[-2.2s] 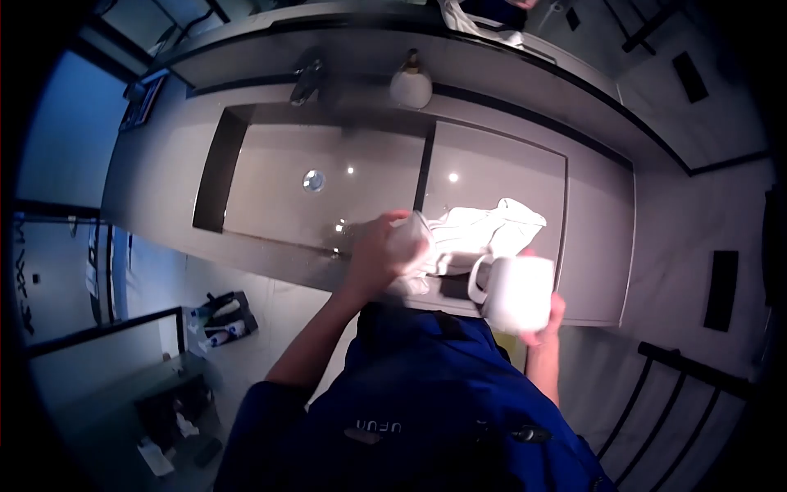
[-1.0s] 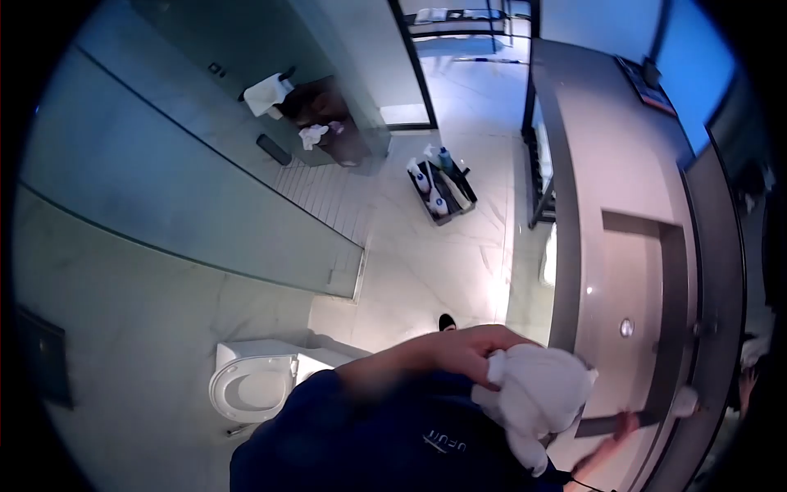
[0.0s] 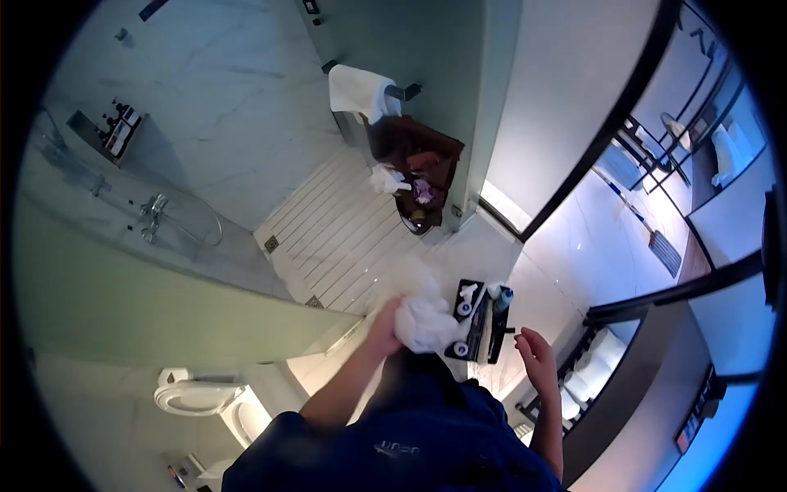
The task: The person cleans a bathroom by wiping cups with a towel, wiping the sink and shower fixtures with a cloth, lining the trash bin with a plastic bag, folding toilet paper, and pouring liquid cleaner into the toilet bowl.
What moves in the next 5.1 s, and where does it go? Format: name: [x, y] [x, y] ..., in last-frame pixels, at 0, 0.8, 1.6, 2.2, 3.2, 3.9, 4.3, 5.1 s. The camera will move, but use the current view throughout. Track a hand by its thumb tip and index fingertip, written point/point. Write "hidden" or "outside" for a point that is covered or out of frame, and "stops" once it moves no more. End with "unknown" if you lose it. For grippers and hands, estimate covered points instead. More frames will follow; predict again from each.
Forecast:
white towel: [427, 322] [399, 152] [395, 142] [395, 142] [395, 142] hidden hidden hidden
brown cloth: [424, 161] [403, 119] [574, 383] [558, 396] [419, 166] hidden hidden hidden
blue cloth: hidden hidden hidden hidden [441, 170] [441, 170] [419, 195] [538, 469]
left hand: [404, 296]/[424, 294] [381, 137]/[391, 138] [474, 383]/[489, 384] [545, 393]/[557, 368] [408, 166]/[417, 169] [457, 161]/[455, 164] [427, 204]/[420, 200] [514, 458]/[520, 456]
right hand: [519, 341]/[521, 330] [427, 155]/[431, 149] [560, 399]/[570, 391] [531, 417]/[552, 415] [447, 173]/[447, 170] [425, 186]/[426, 180] [491, 298]/[493, 302] [527, 478]/[539, 469]

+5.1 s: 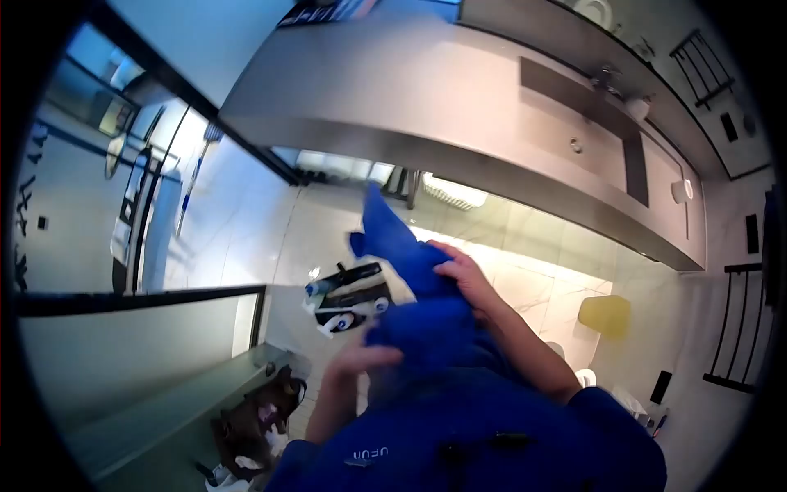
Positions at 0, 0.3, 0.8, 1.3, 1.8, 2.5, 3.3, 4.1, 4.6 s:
blue cloth: [412, 277] [583, 201] [470, 70] [556, 76] [594, 84] [645, 103] [614, 95] [581, 84] [589, 83]
white soap dispenser with gold pump: [637, 108] [637, 108] [637, 108] [637, 108] [638, 104] [667, 145] [648, 119] stops
left hand: [396, 353]/[404, 315] [549, 246]/[520, 159] [451, 33]/[427, 24] [552, 63]/[547, 51] [598, 98]/[596, 87] [643, 114]/[644, 102] [607, 101]/[608, 96] [574, 80]/[573, 74] [595, 101]/[595, 94]
right hand: [433, 276]/[420, 251] [582, 210]/[564, 182] [644, 167]/[638, 164] [657, 175]/[652, 174] [636, 100]/[650, 100] [665, 138]/[679, 140] [649, 115]/[660, 116] [656, 117]/[661, 119] [656, 143]/[657, 142]

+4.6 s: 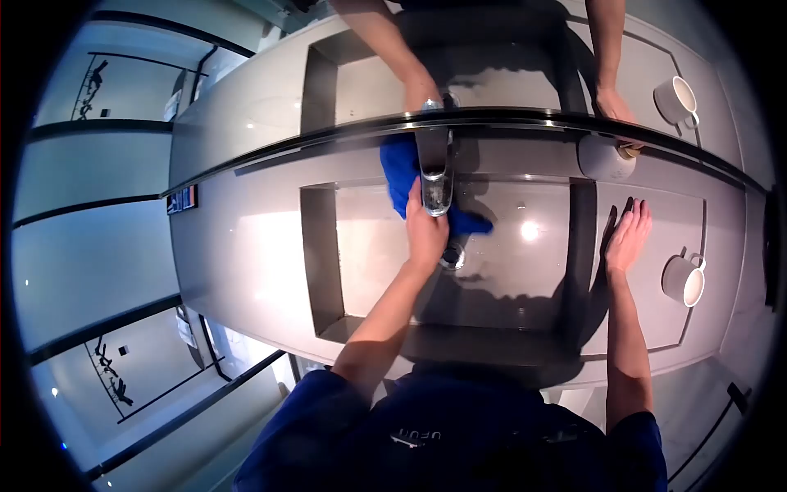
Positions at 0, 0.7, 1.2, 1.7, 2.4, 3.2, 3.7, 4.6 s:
blue cloth: [408, 184] [532, 187] [513, 232] [478, 305] [399, 218] [393, 311] [411, 274] [340, 226]
left hand: [434, 211]/[436, 190] [468, 177]/[477, 179] [494, 225]/[495, 207] [463, 298]/[473, 297] [397, 202]/[397, 189] [393, 312]/[389, 313] [384, 274]/[393, 256] [331, 241]/[330, 233]

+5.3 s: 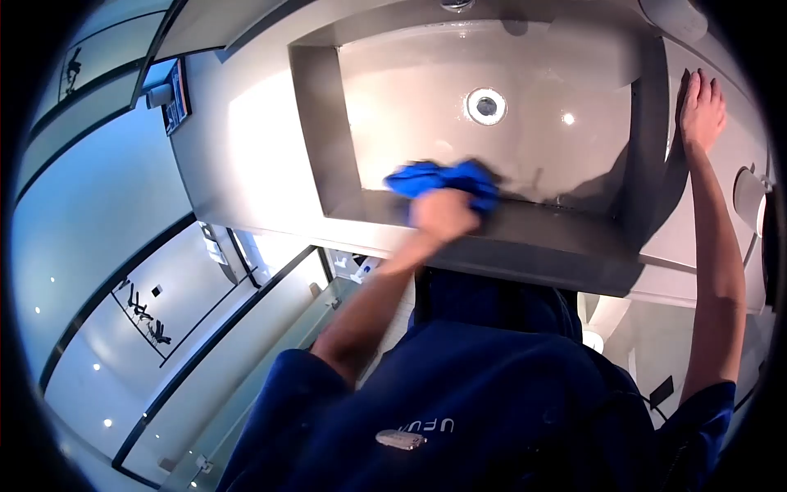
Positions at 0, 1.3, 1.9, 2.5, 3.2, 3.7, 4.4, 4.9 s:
blue cloth: [443, 184] [627, 140] [562, 192] [552, 69] [434, 180] [512, 254] [482, 252] hidden
left hand: [464, 216]/[467, 206] [659, 184]/[652, 147] [567, 226]/[564, 225] [578, 71]/[578, 59] [449, 198]/[453, 192] [485, 287]/[505, 280] [436, 279]/[461, 238] unknown
right hand: [692, 78]/[702, 67] [694, 78]/[704, 72] [695, 80]/[704, 74] [694, 78]/[704, 72] [696, 79]/[705, 69] [699, 100]/[703, 82] [563, 272]/[599, 278] [640, 265]/[658, 266]

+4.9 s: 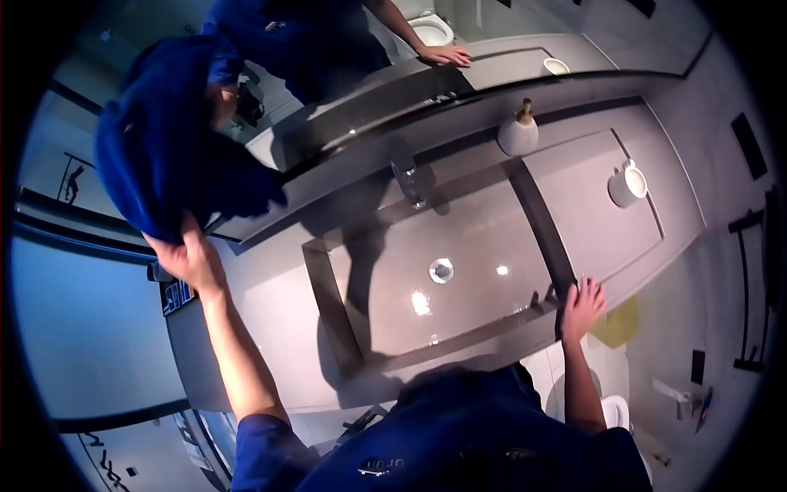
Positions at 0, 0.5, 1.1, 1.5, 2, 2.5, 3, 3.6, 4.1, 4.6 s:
white mug: [627, 186] [627, 186] [627, 186] [627, 186] [627, 186] [627, 186] [627, 182] [666, 324] [662, 363] [659, 322]
blue cloth: [172, 154] [446, 111] [126, 132] outside hidden [642, 104] [600, 162] [642, 233] [659, 258] [445, 372]
left hand: [197, 211]/[177, 201] [447, 129]/[453, 118] [176, 66]/[164, 42] unknown
right hand: [576, 289]/[588, 280] [579, 289]/[583, 281] [578, 289]/[579, 284] [579, 289]/[581, 284] [567, 305]/[576, 292] [620, 306]/[624, 295] [629, 197]/[634, 198] [660, 335]/[665, 339] [654, 374]/[658, 378] [653, 336]/[658, 338]

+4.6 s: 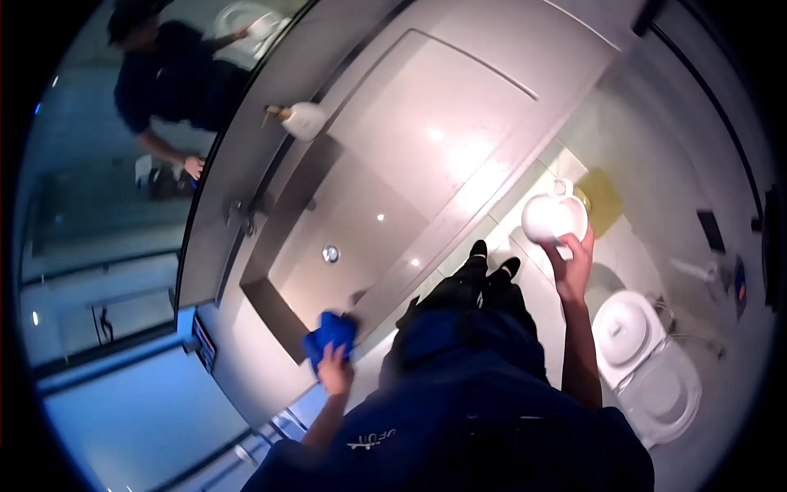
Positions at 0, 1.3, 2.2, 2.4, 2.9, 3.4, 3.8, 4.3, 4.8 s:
white mug: [555, 219] [471, 137] stops
blue cloth: [330, 341] [262, 403] [276, 388] [276, 388] hidden hidden hidden hidden hidden
clear plastic bag: hidden hidden hidden hidden [529, 304] [642, 253] [653, 248] [662, 260] [665, 266]
left hand: [346, 366]/[343, 352] [265, 394]/[263, 396] [379, 381]/[383, 377] [432, 367]/[426, 361] [533, 290]/[532, 300] [652, 241]/[649, 246] [664, 236]/[658, 238] [682, 224]/[676, 225] [681, 251]/[675, 254]
right hand: [545, 243]/[560, 242] [449, 244]/[456, 222] [529, 372]/[526, 372] [546, 389]/[540, 390] [605, 374]/[597, 371] [645, 258]/[640, 260] [657, 264]/[650, 264] [662, 273]/[655, 269] [670, 275]/[665, 272]

